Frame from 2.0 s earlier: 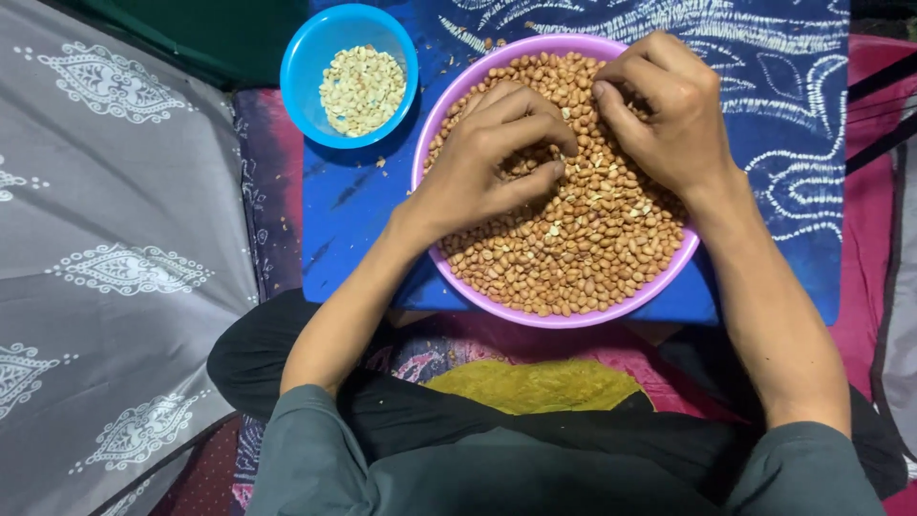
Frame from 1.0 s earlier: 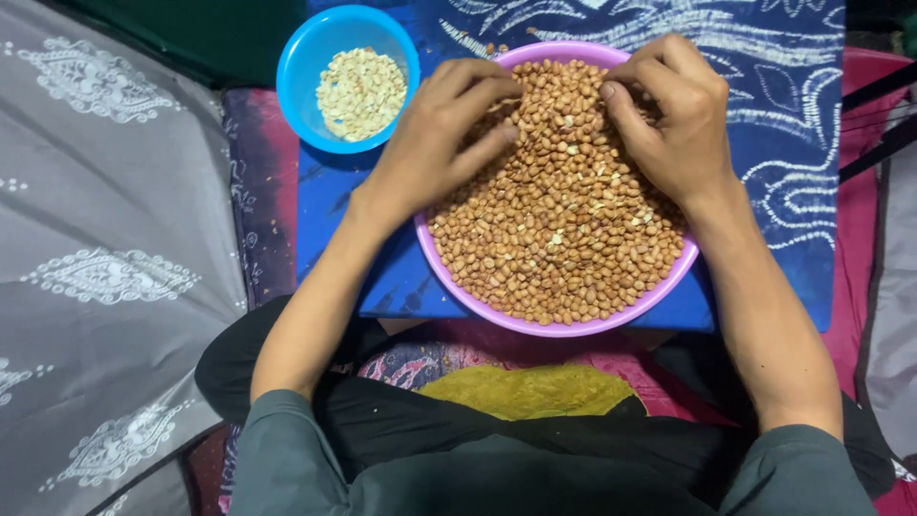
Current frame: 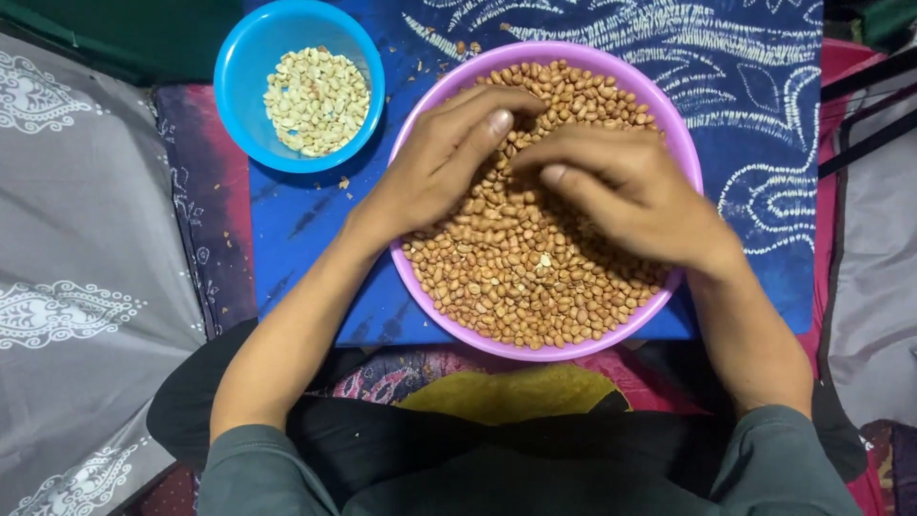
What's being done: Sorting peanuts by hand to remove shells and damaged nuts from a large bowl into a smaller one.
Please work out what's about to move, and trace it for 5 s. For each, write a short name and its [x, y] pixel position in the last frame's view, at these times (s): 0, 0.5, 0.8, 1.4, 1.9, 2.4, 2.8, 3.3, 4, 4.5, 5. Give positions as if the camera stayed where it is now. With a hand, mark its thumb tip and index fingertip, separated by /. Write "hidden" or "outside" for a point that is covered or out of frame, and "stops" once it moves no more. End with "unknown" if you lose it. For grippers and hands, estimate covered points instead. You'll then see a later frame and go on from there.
pale peanut kernel: hidden hidden hidden [550, 176] [555, 177] [556, 171] [571, 166] [567, 171] [569, 176] [576, 188] hidden
left hand: [499, 122]/[538, 109] [530, 324]/[571, 160] [543, 227]/[559, 146] [530, 184]/[545, 158] [542, 188]/[546, 169] [560, 188]/[556, 168] [567, 183]/[563, 167] [559, 182]/[563, 167] [557, 187]/[559, 174] [562, 197]/[566, 189] [443, 104]/[439, 88]
right hand: [555, 176]/[517, 167] [565, 284]/[565, 161] [580, 226]/[570, 159] [592, 193]/[580, 169] [572, 181]/[571, 169] [571, 178]/[573, 173] [578, 181]/[576, 167] [578, 178]/[579, 171] [582, 183]/[581, 172] [589, 195]/[596, 189] [620, 150]/[615, 156]

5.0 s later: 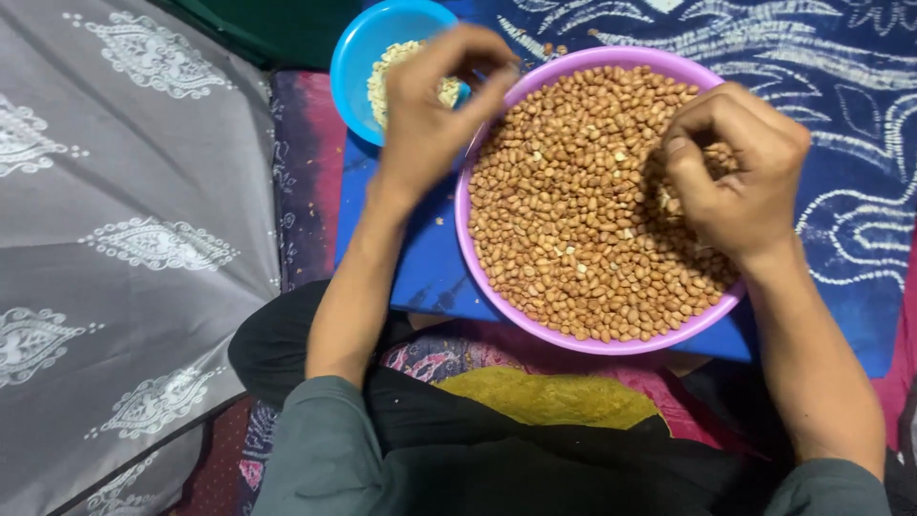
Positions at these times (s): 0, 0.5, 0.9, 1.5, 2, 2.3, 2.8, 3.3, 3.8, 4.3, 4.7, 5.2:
small pale peanut piece: [537, 156] [537, 156] [552, 153] [580, 147] [603, 142] [595, 140] hidden hidden hidden hidden hidden hidden
left hand: [516, 77]/[516, 61] [410, 49]/[415, 32] [548, 128]/[562, 111] [581, 146]/[596, 129] [597, 162]/[607, 131] [592, 157]/[604, 132] [365, 49]/[354, 38] [377, 65]/[375, 57] [409, 84]/[407, 70] [519, 162]/[538, 142] [536, 167]/[545, 146] [547, 171]/[549, 148]
right hand: [680, 142]/[675, 147] [664, 142]/[657, 129] [618, 172]/[610, 154] [633, 158]/[632, 148] [624, 172]/[614, 145] [625, 176]/[610, 145] [645, 138]/[640, 120] [647, 133]/[642, 115] stops

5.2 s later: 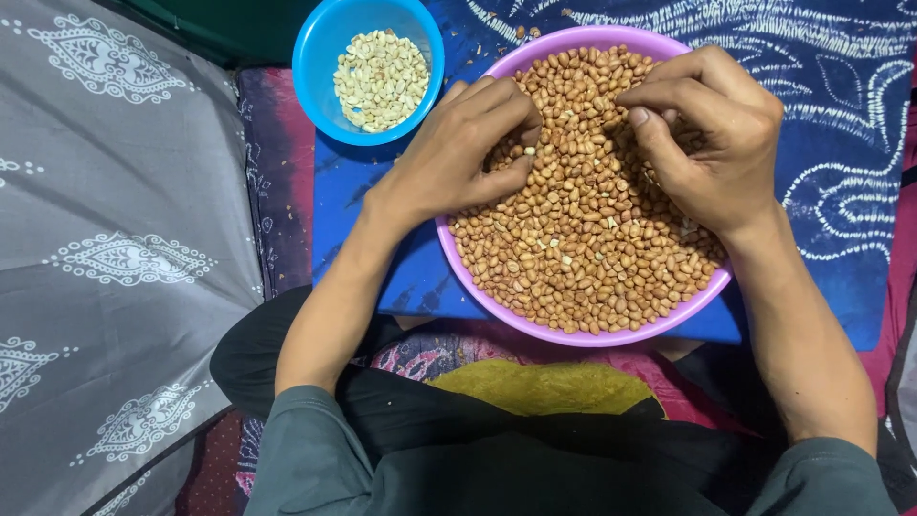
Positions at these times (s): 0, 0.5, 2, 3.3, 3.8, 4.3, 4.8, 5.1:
pale peanut half: hidden hidden hidden [579, 251] [588, 250] [564, 186] hidden hidden
left hand: [523, 163]/[524, 138] [400, 52]/[395, 39] [554, 223]/[563, 207] [573, 257]/[571, 245] [581, 252]/[569, 245] [556, 189]/[557, 194] [332, 68]/[325, 69] [343, 83]/[333, 79]
right hand: [633, 115]/[625, 102] [636, 112]/[632, 97] [607, 242]/[612, 217] [628, 169]/[634, 163] [626, 162]/[627, 153] [626, 154]/[627, 140] [634, 140]/[631, 132] [632, 137]/[632, 129]

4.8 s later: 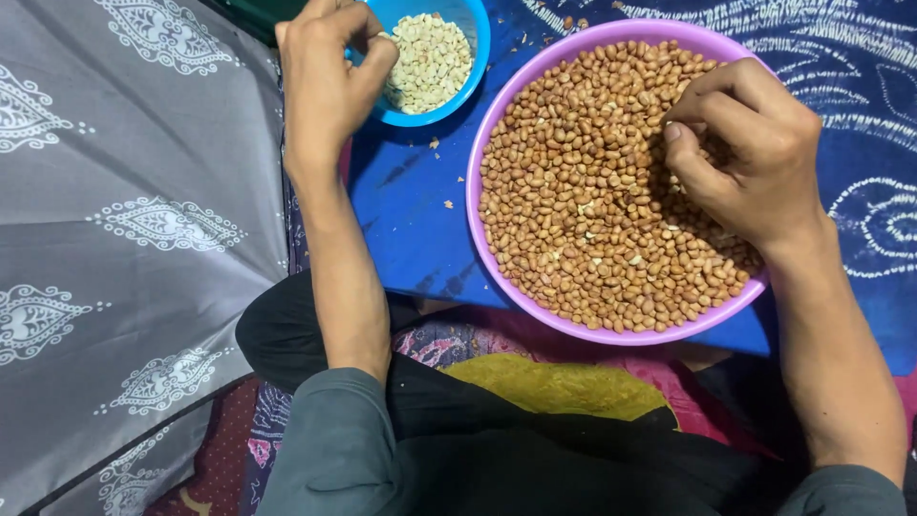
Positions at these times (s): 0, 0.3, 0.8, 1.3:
left hand: [381, 42]/[374, 42] [389, 58]/[379, 53] [399, 48]/[392, 35] [384, 15]/outside

